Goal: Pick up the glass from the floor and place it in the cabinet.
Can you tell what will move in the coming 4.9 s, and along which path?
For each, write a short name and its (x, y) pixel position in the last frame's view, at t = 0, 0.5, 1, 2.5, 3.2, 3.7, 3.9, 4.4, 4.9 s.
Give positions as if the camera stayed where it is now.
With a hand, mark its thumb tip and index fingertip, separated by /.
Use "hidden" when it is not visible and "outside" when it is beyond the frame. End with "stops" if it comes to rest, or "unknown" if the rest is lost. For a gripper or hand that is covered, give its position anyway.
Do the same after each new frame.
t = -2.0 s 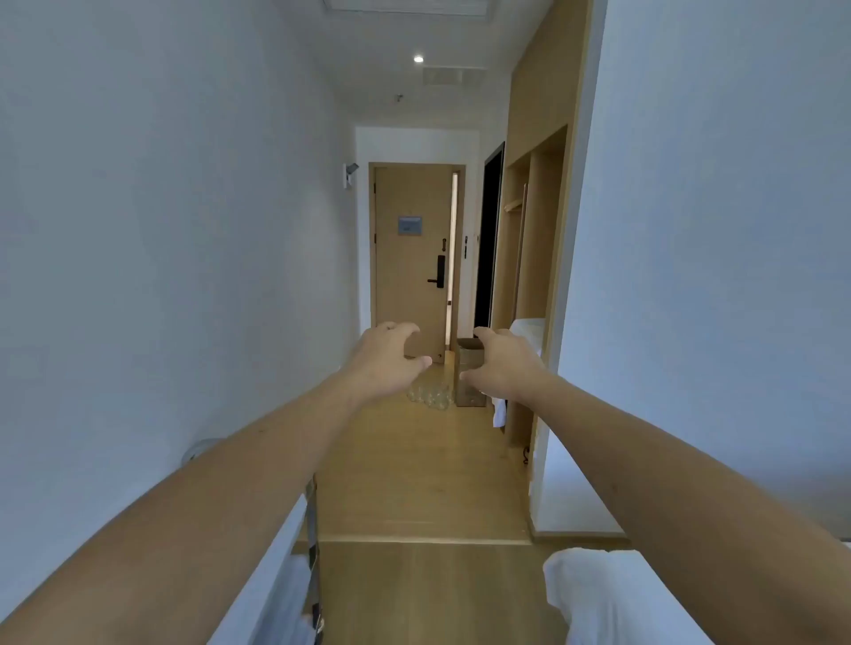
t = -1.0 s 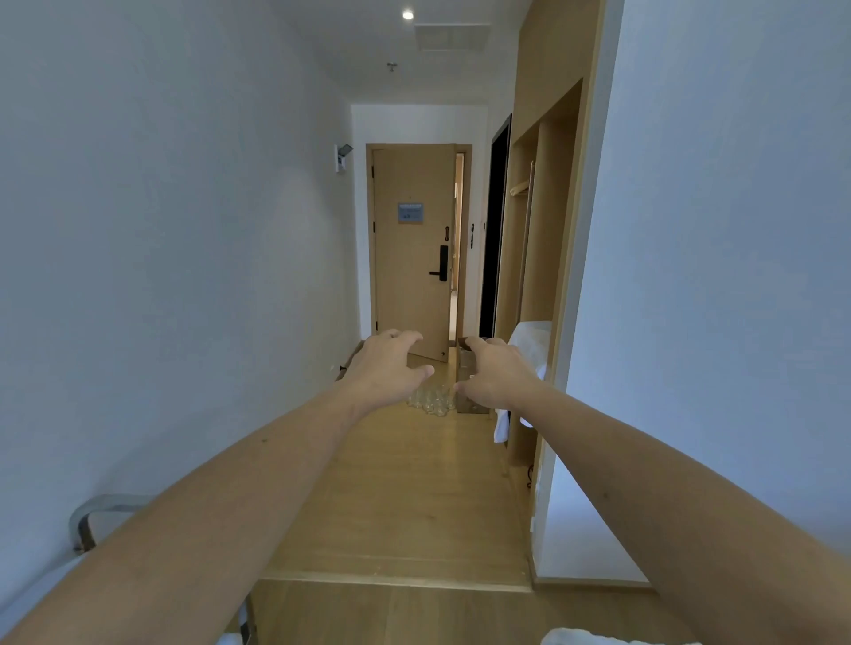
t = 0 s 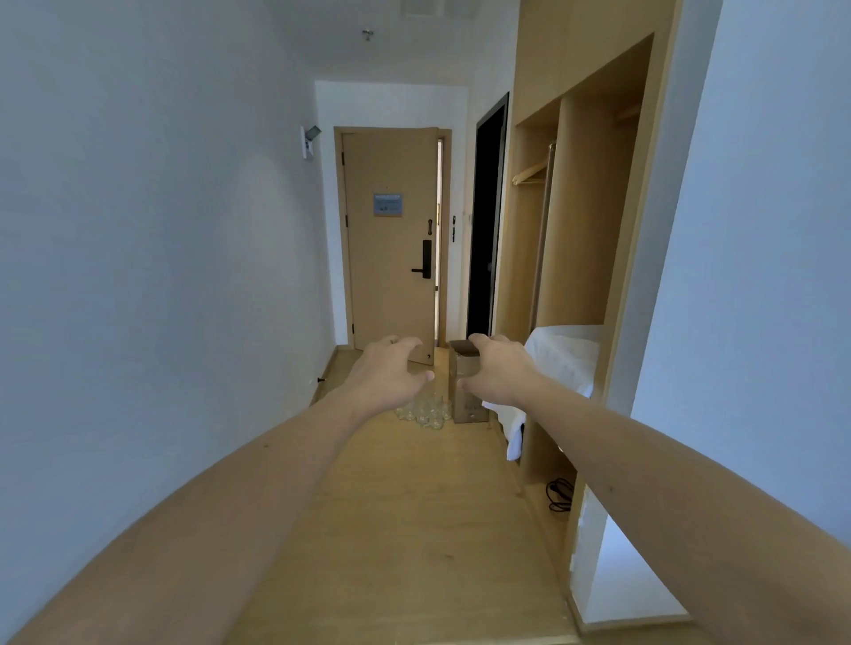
left hand: (431, 371)/(418, 339) (432, 349)/(421, 326) (461, 320)/(449, 302) (427, 283)/(422, 275) (445, 267)/(441, 260) (440, 264)/(436, 257) (434, 262)/(432, 255) (434, 269)/(434, 264) (449, 272)/(450, 268)
right hand: (462, 381)/(470, 345) (458, 359)/(464, 334) (476, 325)/(482, 309) (440, 290)/(443, 281) (451, 276)/(454, 266) (445, 271)/(450, 262) (441, 270)/(444, 259) (439, 275)/(444, 267) (453, 275)/(459, 268)

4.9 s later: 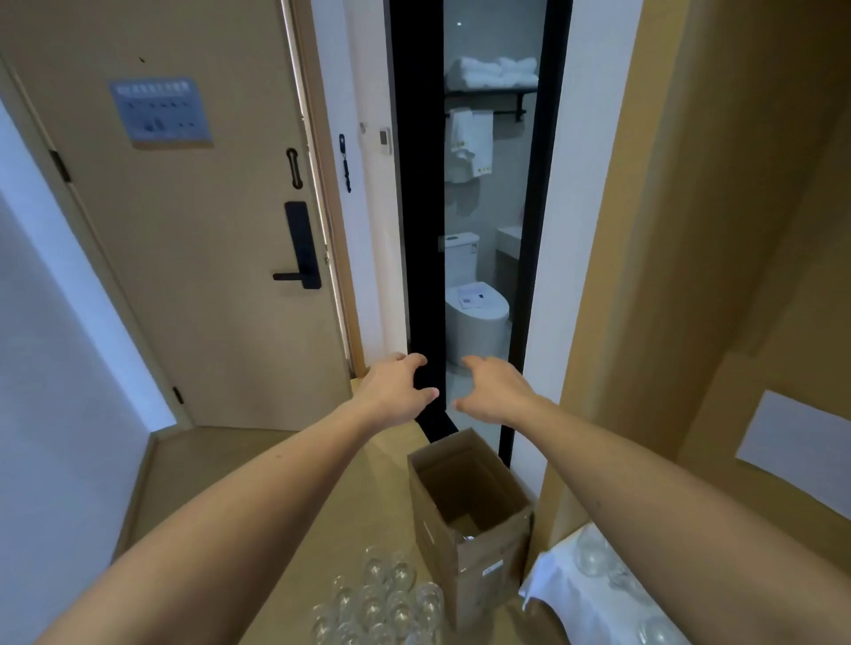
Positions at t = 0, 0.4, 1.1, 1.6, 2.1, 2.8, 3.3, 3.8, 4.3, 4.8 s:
tall clear glass tumbler: hidden hidden (595, 545) (595, 545) (595, 545) (595, 545) (596, 545) (596, 544) (592, 542) (602, 499)
dimpled glass mug with handle: hidden hidden hidden (653, 591) (653, 591) (653, 591) (653, 591) (642, 582) (622, 587) (644, 552)
left hand: (436, 387)/(424, 354) (501, 382)/(489, 354) (583, 446)/(591, 423) (614, 512)/(624, 487) (611, 529)/(610, 500) (606, 557)/(589, 521) (611, 561)/(597, 523) (611, 561)/(604, 529) (604, 558)/(596, 527) (614, 513)/(606, 481)
right hand: (456, 398)/(464, 354) (507, 403)/(519, 370) (595, 477)/(632, 464) (611, 555)/(654, 554) (625, 569)/(661, 573) (607, 567)/(630, 583) (609, 563)/(612, 567) (617, 580)/(608, 581) (613, 585)/(601, 586) (638, 543)/(619, 551)

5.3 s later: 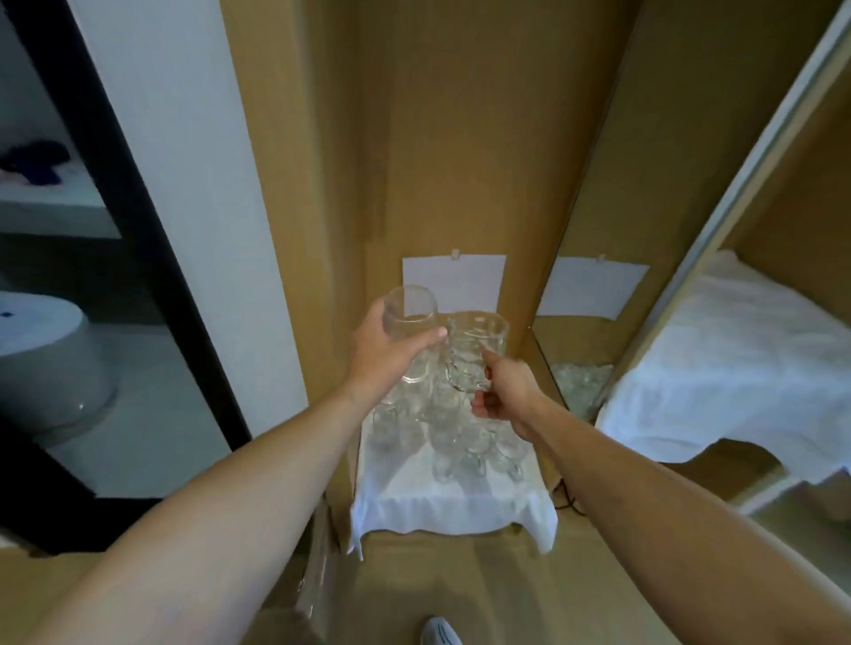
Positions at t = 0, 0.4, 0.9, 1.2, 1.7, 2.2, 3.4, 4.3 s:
tall clear glass tumbler: (412, 332) (504, 309) (756, 351) outside outside (778, 305) (676, 276) (641, 242)
dimpled glass mug with handle: (475, 351) (572, 321) (790, 364) outside outside (824, 319) (696, 279) (692, 280)
left hand: (447, 328)/(409, 301) (554, 299)/(501, 269) outside/(757, 304) outside outside (839, 293)/(761, 276) (701, 274)/(662, 263) (662, 263)/(623, 243)
right hand: (483, 352)/(485, 366) (595, 321)/(589, 350) outside outside outside outside (715, 284)/(720, 297) (711, 296)/(693, 278)

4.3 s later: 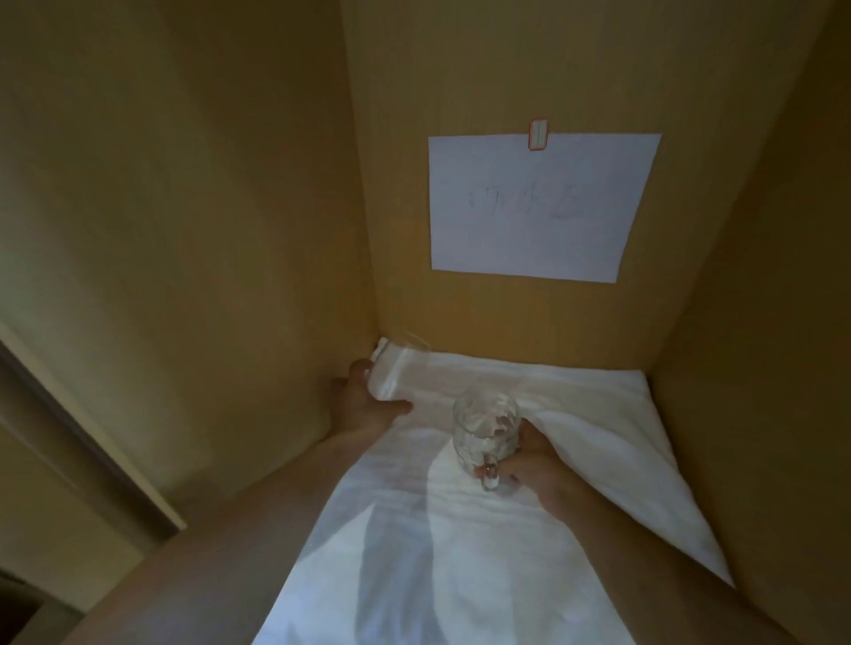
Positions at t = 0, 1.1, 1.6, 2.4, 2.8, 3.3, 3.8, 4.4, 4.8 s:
tall clear glass tumbler: (396, 370) (410, 353) (411, 346) stops
dimpled glass mug with handle: (487, 432) (490, 379) (458, 383) (441, 362) (440, 358) (452, 361) stops
left hand: (416, 406)/(377, 367) (395, 356)/(414, 333) (398, 354)/(414, 319) (401, 338)/(411, 297) (407, 340)/(412, 294) (425, 351)/(417, 302) (411, 427)/(389, 355) (228, 605)/(209, 505) outside
right hand: (475, 475)/(477, 432) (469, 397)/(492, 358) (452, 401)/(434, 338) (441, 372)/(441, 320) (439, 369)/(442, 314) (447, 382)/(469, 324) (450, 457)/(473, 374) (283, 594)/(315, 471) outside/(88, 609)

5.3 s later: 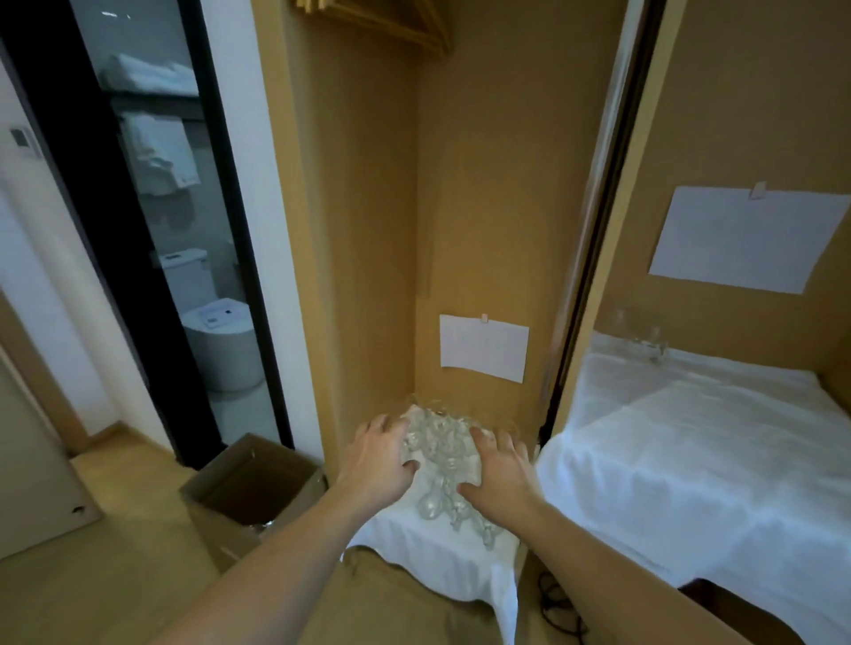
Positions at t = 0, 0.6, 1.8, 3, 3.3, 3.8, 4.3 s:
tall clear glass tumbler: (432, 499) (432, 499) (432, 499) (416, 487) (412, 458) (417, 410) (508, 408)
dimpled glass mug with handle: hidden hidden (455, 478) (447, 480) (448, 467) (456, 426) (574, 438)
left hand: (418, 456)/(408, 416) (406, 453)/(393, 426) (416, 488)/(408, 466) (419, 492)/(414, 471) (417, 468)/(409, 445) (424, 426)/(412, 392) (520, 426)/(510, 386)
right hand: (457, 482)/(473, 424) (434, 473)/(447, 437) (436, 505)/(460, 508) (438, 509)/(437, 514) (440, 490)/(440, 499) (457, 456)/(463, 463) (575, 480)/(583, 487)

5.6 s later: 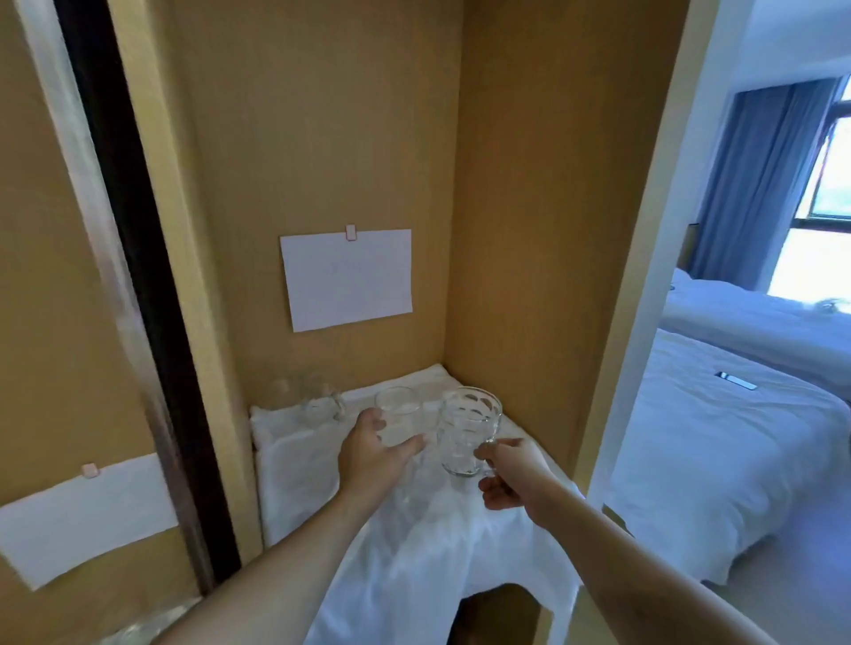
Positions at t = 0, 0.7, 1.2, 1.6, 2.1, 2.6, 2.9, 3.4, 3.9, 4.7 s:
tall clear glass tumbler: (400, 426) (409, 435) (392, 429) (375, 428) (371, 415) (363, 424) (354, 389) (353, 373) (363, 370) (355, 376)
dimpled glass mug with handle: (468, 431) (467, 422) (444, 419) (418, 413) (410, 400) (407, 406) (415, 400) (426, 395) (417, 382) (389, 380)
left hand: (427, 432)/(386, 413) (433, 424)/(386, 423) (415, 423)/(372, 421) (395, 419)/(358, 418) (392, 418)/(360, 404) (387, 442)/(346, 422) (372, 414)/(334, 388) (372, 381)/(346, 348) (360, 379)/(362, 348) (367, 386)/(357, 352)
right hand: (478, 455)/(479, 456) (479, 438)/(480, 441) (451, 436)/(455, 442) (423, 433)/(428, 432) (415, 399)/(415, 436) (419, 434)/(407, 412) (411, 425)/(409, 408) (423, 415)/(419, 402) (420, 395)/(418, 375) (396, 396)/(380, 354)

